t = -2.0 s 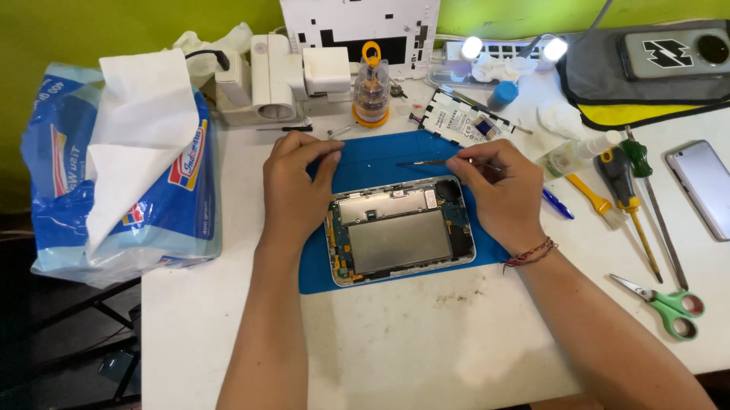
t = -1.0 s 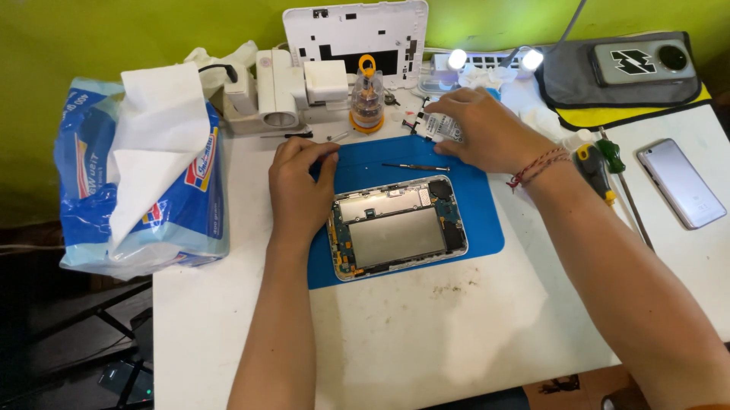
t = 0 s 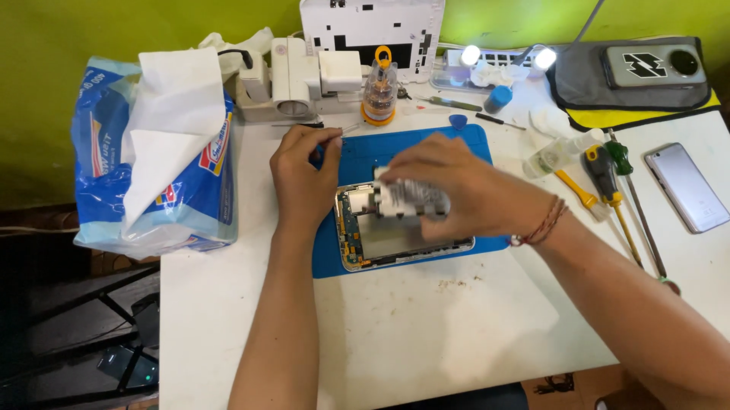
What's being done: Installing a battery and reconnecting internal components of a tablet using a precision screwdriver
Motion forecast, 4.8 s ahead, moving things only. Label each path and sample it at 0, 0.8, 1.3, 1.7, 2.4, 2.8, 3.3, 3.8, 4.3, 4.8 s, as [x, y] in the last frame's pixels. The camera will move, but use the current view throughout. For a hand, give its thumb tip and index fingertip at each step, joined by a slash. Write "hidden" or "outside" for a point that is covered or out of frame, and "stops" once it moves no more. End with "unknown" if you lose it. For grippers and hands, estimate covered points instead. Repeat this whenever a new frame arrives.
white Samsung tablet battery: [413, 198] [401, 234] [398, 227] [443, 168] [366, 201] [323, 174] [350, 179] [391, 199] [460, 158] [467, 143]
blue and clear toothbrush: [538, 177] [538, 177] [538, 177] [538, 177] [538, 177] [491, 215] [513, 200] [538, 183] stops
left hand: [336, 137]/[342, 131] [338, 215]/[340, 202] [341, 213]/[344, 207] [367, 224]/[362, 206] [348, 202]/[353, 196] [305, 182]/[306, 171] [327, 191]/[316, 170] [366, 219]/[362, 185] [296, 182]/[306, 175] [304, 181]/[314, 176]
right hand: [419, 227]/[381, 181] [410, 256]/[376, 225] [404, 246]/[369, 208] [440, 187]/[446, 107] [366, 224]/[354, 157] [487, 220]/[473, 206] [443, 189]/[446, 143] [402, 231]/[401, 166] [464, 187]/[478, 132] [483, 176]/[478, 137]

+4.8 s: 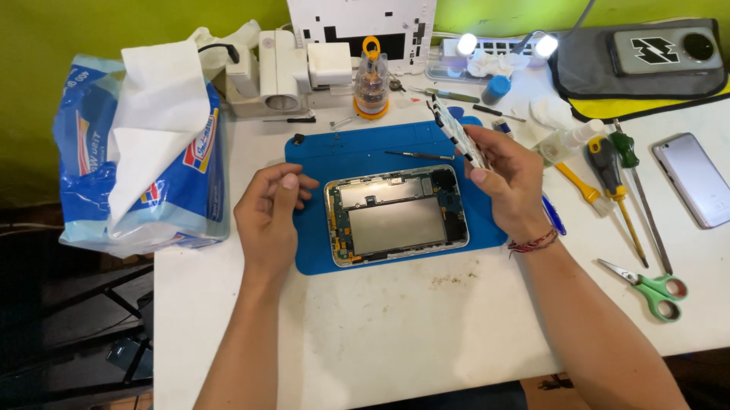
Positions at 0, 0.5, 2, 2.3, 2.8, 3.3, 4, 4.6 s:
white Samsung tablet battery: [459, 134] [404, 191] [395, 229] [395, 230] [396, 223] stops
left hand: [290, 175]/[302, 170] [386, 235]/[386, 219] [355, 216]/[350, 195] [358, 213]/[351, 197] [362, 250]/[349, 200] [360, 254]/[355, 210] [355, 252]/[353, 211] [354, 223]/[350, 190]
right hand: [474, 168]/[471, 128] [404, 230]/[421, 162] [414, 260]/[408, 187] [416, 252]/[413, 197] [413, 249]/[416, 198] [419, 250]/[418, 195] [424, 238]/[427, 188] [441, 195]/[440, 168]

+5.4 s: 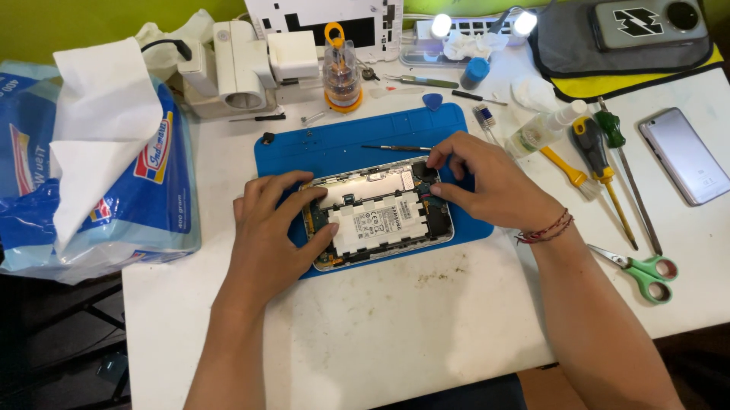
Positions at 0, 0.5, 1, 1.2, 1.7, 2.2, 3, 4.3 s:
thin metal precision screwdriver: [398, 148] [398, 148] [398, 148] [398, 148] [398, 148] [400, 149] [395, 125] [357, 174]
left hand: [330, 225]/[324, 193] [330, 225]/[325, 194] [331, 225]/[325, 194] [331, 226]/[333, 199] [385, 258]/[379, 226] [331, 211]/[336, 187] [296, 192]/[319, 178] [324, 198]/[316, 192]
right hand: [436, 187]/[434, 165] [435, 187]/[433, 169] [423, 190]/[422, 169] [423, 179]/[424, 167] [451, 140]/[447, 125] [428, 146]/[434, 144] [415, 128]/[424, 113] [384, 158]/[382, 156]

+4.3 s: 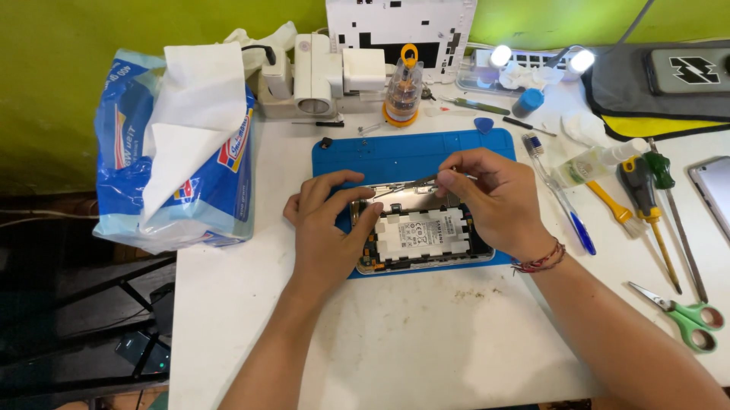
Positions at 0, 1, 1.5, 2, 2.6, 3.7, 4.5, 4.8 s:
thin metal precision screwdriver: [413, 186] [416, 188] [417, 189] [417, 189] [417, 193] [480, 184] [474, 189] [473, 192]
left hand: [379, 204]/[372, 197] [377, 204]/[378, 202] [376, 204]/[379, 203] [376, 204]/[379, 203] [378, 207]/[379, 206] [425, 254]/[415, 228] [429, 262]/[424, 228] [429, 262]/[424, 228]
right hand: [443, 173]/[440, 171] [447, 173]/[444, 171] [446, 176]/[444, 173] [445, 176]/[443, 172] [440, 182]/[442, 174] [493, 172]/[494, 165] [479, 182]/[479, 176] [481, 184]/[480, 179]

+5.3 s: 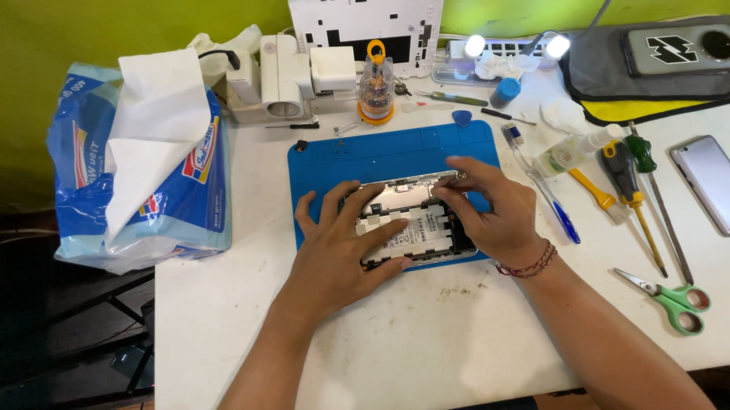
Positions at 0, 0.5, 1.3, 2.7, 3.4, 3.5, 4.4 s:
thin metal precision screwdriver: [443, 190] [439, 188] [430, 188] [436, 188] [444, 181] [452, 173] [362, 143]
left hand: [409, 262]/[403, 228] [409, 262]/[403, 228] [409, 262]/[403, 228] [410, 261]/[403, 227] [407, 260]/[403, 228] [398, 249]/[397, 220] [336, 200]/[329, 189]
right hand: [448, 185]/[452, 162] [440, 184]/[445, 163] [434, 185]/[430, 171] [436, 182]/[441, 167] [449, 172]/[458, 154] [455, 163]/[474, 134] [360, 137]/[380, 129]

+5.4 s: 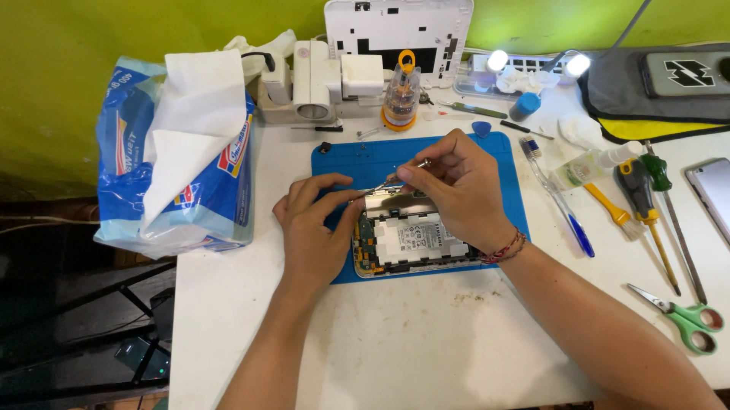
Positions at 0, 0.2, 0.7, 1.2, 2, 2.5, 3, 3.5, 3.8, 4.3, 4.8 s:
thin metal precision screwdriver: [395, 178] [396, 178] [395, 180] [398, 186] [445, 174] [507, 192] [489, 196] [481, 196] [474, 196] [479, 195] [481, 196]
left hand: [362, 201]/[361, 197] [361, 200]/[362, 198] [360, 200]/[360, 200] [363, 202]/[363, 202] [382, 219]/[373, 201] [463, 289]/[456, 238] [465, 295]/[460, 233] stops
right hand: [402, 171]/[421, 160] [404, 173]/[423, 160] [404, 175]/[421, 162] [399, 186]/[414, 169] [452, 170]/[460, 136] [519, 180]/[532, 161] [506, 182]/[515, 171] [493, 184]/[498, 169] [479, 189]/[480, 178] [484, 186]/[488, 174] [485, 186]/[495, 175]

